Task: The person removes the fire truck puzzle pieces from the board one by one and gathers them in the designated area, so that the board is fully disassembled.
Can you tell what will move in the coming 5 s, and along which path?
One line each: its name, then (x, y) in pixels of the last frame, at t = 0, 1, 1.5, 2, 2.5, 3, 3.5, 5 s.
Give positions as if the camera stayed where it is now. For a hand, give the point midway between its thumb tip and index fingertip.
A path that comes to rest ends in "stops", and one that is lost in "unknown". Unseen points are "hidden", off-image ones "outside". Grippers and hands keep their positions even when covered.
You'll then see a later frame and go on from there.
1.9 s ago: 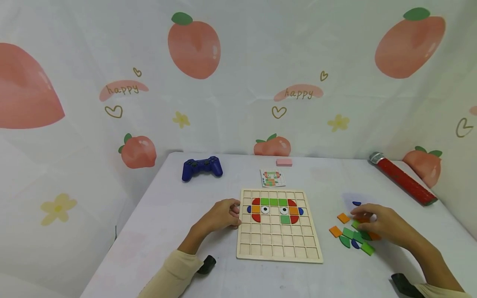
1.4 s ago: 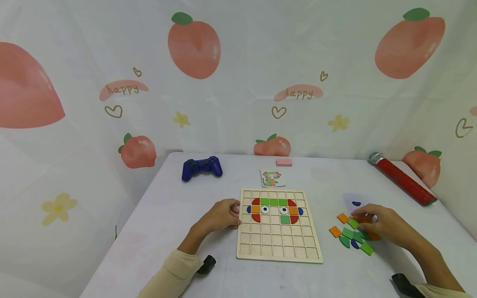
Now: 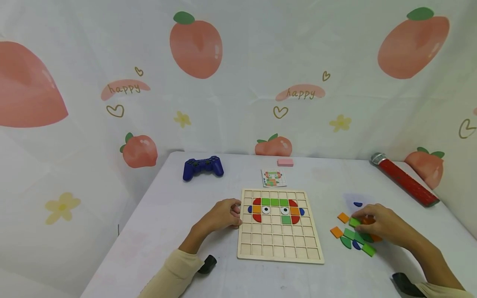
light green square tile: (355, 222) (310, 215) (286, 216) (274, 217) (267, 218) stops
right hand: (353, 225) (306, 219) (283, 219) (270, 221) (265, 222) (267, 221) (266, 221) (333, 218)

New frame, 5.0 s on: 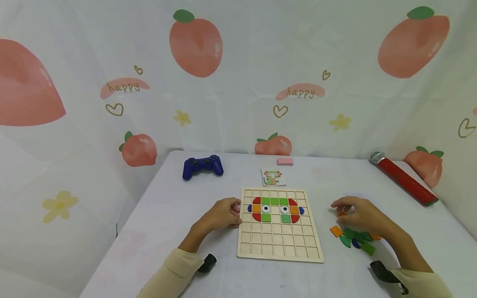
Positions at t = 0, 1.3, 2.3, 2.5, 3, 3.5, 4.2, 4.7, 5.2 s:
orange square tile: (342, 215) (346, 217) (317, 220) (310, 222) (290, 223) (272, 227) (268, 226) stops
right hand: (333, 217) (345, 220) (316, 225) (308, 227) (287, 228) (270, 230) (266, 231) (266, 231) (283, 226)

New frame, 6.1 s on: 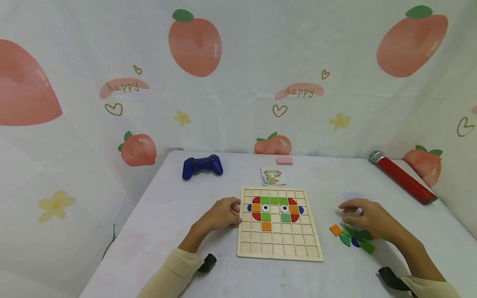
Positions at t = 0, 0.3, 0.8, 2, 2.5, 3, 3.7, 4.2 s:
orange square tile: hidden hidden (367, 219) (367, 219) (366, 218) (347, 217) (308, 221) (287, 224)
right hand: (340, 217) (352, 215) (364, 217) (370, 223) (366, 222) (346, 222) (306, 226) (284, 227)

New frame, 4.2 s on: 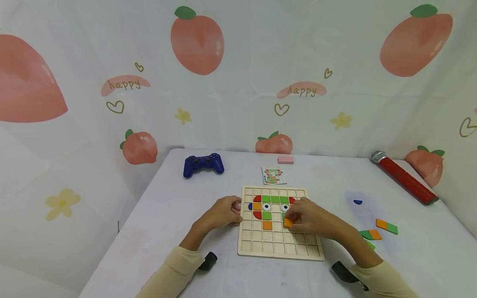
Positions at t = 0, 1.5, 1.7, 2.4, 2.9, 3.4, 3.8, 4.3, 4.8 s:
orange square tile: (288, 223) (277, 226) stops
orange square tile: (382, 223) (382, 223) (382, 223) hidden hidden (382, 223) (382, 223) (382, 223) (363, 219)
right hand: (285, 226) (284, 226) (296, 224) (346, 220) (369, 219) (381, 226) (382, 228) (382, 228) (361, 223)

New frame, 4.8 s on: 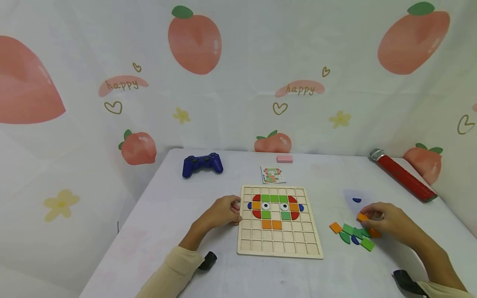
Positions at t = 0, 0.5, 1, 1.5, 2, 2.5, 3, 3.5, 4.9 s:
orange square tile: (362, 217) (334, 218) (307, 221) (289, 228) (281, 233) (278, 235) stops
right hand: (360, 221) (331, 223) (304, 226) (285, 232) (276, 237) (275, 239) (276, 239) (285, 236) (330, 229)

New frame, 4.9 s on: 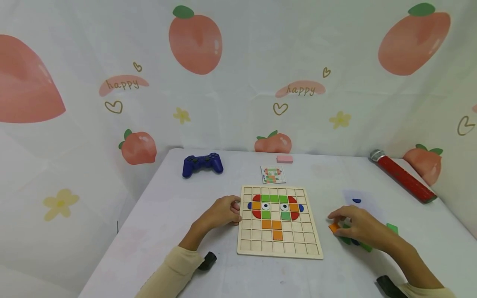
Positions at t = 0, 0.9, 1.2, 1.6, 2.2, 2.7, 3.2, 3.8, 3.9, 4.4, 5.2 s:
orange square tile: (335, 228) (333, 226) (325, 225) (308, 227) (287, 236) (280, 243) (279, 246) stops
right hand: (330, 230) (331, 231) (322, 231) (304, 232) (282, 242) (275, 248) (275, 250) (276, 249) (278, 248) (297, 243) (350, 231)

